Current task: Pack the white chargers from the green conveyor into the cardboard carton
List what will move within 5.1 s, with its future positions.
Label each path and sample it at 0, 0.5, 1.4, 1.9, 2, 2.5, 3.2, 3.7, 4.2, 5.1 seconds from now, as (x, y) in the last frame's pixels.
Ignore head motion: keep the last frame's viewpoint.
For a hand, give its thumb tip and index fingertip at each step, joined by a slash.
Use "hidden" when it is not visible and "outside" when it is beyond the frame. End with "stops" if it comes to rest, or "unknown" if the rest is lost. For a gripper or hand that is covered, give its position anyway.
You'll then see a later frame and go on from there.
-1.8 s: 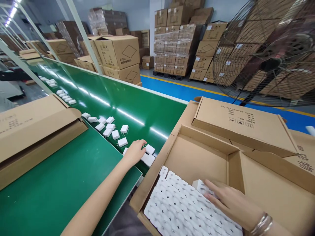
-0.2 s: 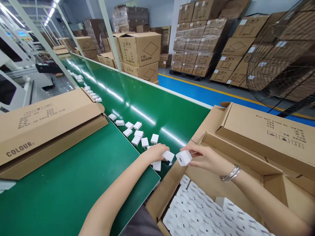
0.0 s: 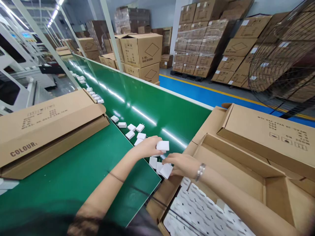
stack of white chargers: (166, 170) (164, 166) (125, 183) (129, 187) (148, 192) (239, 221) (243, 232) (240, 225) (238, 224) (225, 184)
white charger: (163, 146) (128, 180) hidden hidden hidden hidden hidden hidden hidden hidden
white charger: hidden hidden hidden hidden hidden hidden (167, 153) (187, 168) (197, 187) (198, 176)
left hand: (163, 154)/(162, 149) (117, 187)/(124, 184) (125, 191)/(123, 168) (121, 187)/(121, 169) (120, 182)/(123, 168) (165, 157)/(167, 154) (167, 158)/(169, 148) (185, 174)/(189, 162) (193, 190)/(204, 179) (197, 182)/(199, 173)
right hand: (172, 175)/(164, 168) (168, 171)/(162, 164) (119, 198)/(123, 176) (118, 208)/(127, 181) (139, 201)/(143, 183) (228, 186)/(214, 196) (230, 188)/(214, 204) (228, 183)/(213, 198) (228, 183)/(212, 197) (234, 174)/(222, 173)

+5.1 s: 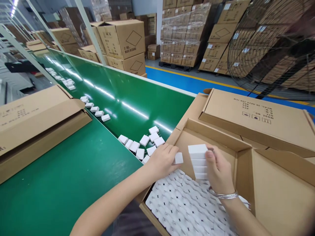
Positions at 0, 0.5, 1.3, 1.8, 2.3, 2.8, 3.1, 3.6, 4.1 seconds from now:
stack of white chargers: (199, 161) (188, 169) hidden hidden hidden hidden hidden hidden hidden
stack of white chargers: hidden hidden (158, 128) (161, 135) (170, 125) (165, 130) (137, 154) (121, 169) (115, 170)
pair of white chargers: hidden hidden (150, 136) (152, 142) (161, 141) (153, 147) (113, 164) (110, 169) hidden
left hand: (177, 164)/(179, 155) (176, 159)/(177, 158) (149, 142)/(150, 136) (152, 146)/(155, 140) (158, 146)/(159, 141) (145, 154)/(149, 148) (94, 174)/(110, 162) (103, 181)/(111, 169) (113, 183)/(115, 166)
right hand: (205, 151)/(198, 152) (181, 164)/(181, 168) (158, 130)/(158, 127) (160, 138)/(160, 135) (167, 132)/(169, 129) (161, 137)/(164, 134) (141, 163)/(136, 151) (115, 183)/(119, 165) (112, 186)/(117, 164)

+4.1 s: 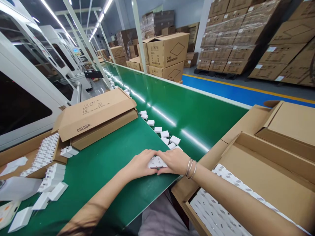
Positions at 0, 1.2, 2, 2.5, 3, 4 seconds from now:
stack of white chargers: (157, 163) hidden (296, 222) (291, 223) (290, 217) outside
left hand: (156, 173)/(158, 159) (184, 162)/(190, 168) (186, 166)/(196, 162) (181, 164)/(191, 161) (184, 164)/(190, 162) (184, 164)/(191, 164)

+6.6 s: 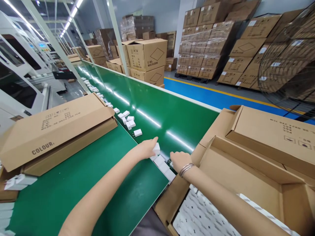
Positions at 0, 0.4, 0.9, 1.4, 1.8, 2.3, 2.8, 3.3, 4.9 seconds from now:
stack of white chargers: (172, 161) (152, 163) (146, 175) (139, 179) (136, 180) (178, 193) (202, 206) (232, 222) (227, 182)
pair of white chargers: (156, 149) (136, 176) hidden hidden hidden hidden hidden hidden hidden
left hand: (153, 155)/(157, 143) (127, 182)/(133, 177) (138, 187)/(140, 176) (132, 190)/(127, 188) (134, 188)/(128, 193) (128, 194)/(134, 192) (128, 182)/(131, 186) (125, 179)/(127, 184) (125, 178)/(127, 182)
right hand: (170, 163)/(172, 160) (152, 173)/(146, 160) (151, 187)/(147, 173) (143, 189)/(138, 174) (134, 192)/(133, 176) (165, 166)/(159, 178) unknown

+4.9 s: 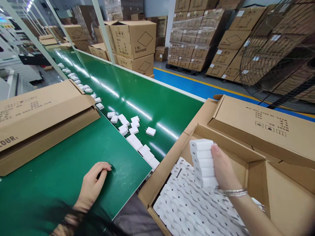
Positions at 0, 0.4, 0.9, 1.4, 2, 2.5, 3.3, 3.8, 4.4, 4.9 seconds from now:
stack of white chargers: (204, 164) (192, 163) hidden hidden hidden hidden hidden hidden hidden hidden
stack of white chargers: hidden hidden hidden (117, 154) (117, 167) (118, 170) (125, 164) (134, 166) stops
white chargers: (151, 132) (151, 132) (158, 140) (140, 150) (141, 143) (144, 143) hidden hidden hidden hidden
white charger: hidden hidden hidden hidden hidden hidden (155, 148) (155, 148) (163, 143) (139, 162)
left hand: (107, 169)/(109, 174) (140, 156)/(144, 154) (139, 145)/(142, 141) (116, 155)/(121, 149) (119, 163)/(120, 171) (120, 177)/(124, 166) (121, 175)/(122, 159) (128, 178)/(130, 164) (126, 177)/(130, 163) (125, 180)/(128, 160)
right hand: (212, 146)/(201, 157) (187, 157)/(189, 160) (158, 143)/(161, 139) (144, 155)/(143, 150) (149, 147)/(146, 142) (147, 145)/(150, 142) (124, 171)/(126, 158) (138, 178)/(136, 163) (163, 144)/(165, 140) (147, 170)/(145, 158)

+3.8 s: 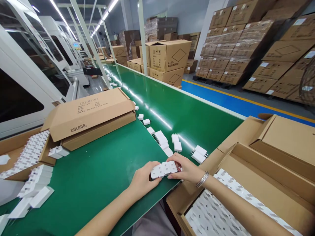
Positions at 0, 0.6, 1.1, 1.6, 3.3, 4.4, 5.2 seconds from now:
stack of white chargers: (164, 170) (162, 170) (164, 169) (156, 172) (245, 219) (270, 232) (264, 229)
white charger: (198, 157) (195, 155) (179, 165) hidden hidden hidden hidden
pair of white chargers: hidden hidden hidden hidden hidden (183, 153) (143, 151)
left hand: (158, 179)/(161, 166) (156, 178)/(160, 166) (155, 179)/(158, 162) (147, 166)/(151, 160) (162, 147)/(164, 147) (177, 157)/(185, 154) (142, 159)/(150, 164)
right hand: (167, 182)/(165, 167) (191, 156)/(193, 152) (177, 176)/(175, 164) (156, 188)/(156, 168) (239, 187)/(227, 219) (256, 192)/(241, 213) (249, 190)/(242, 224)

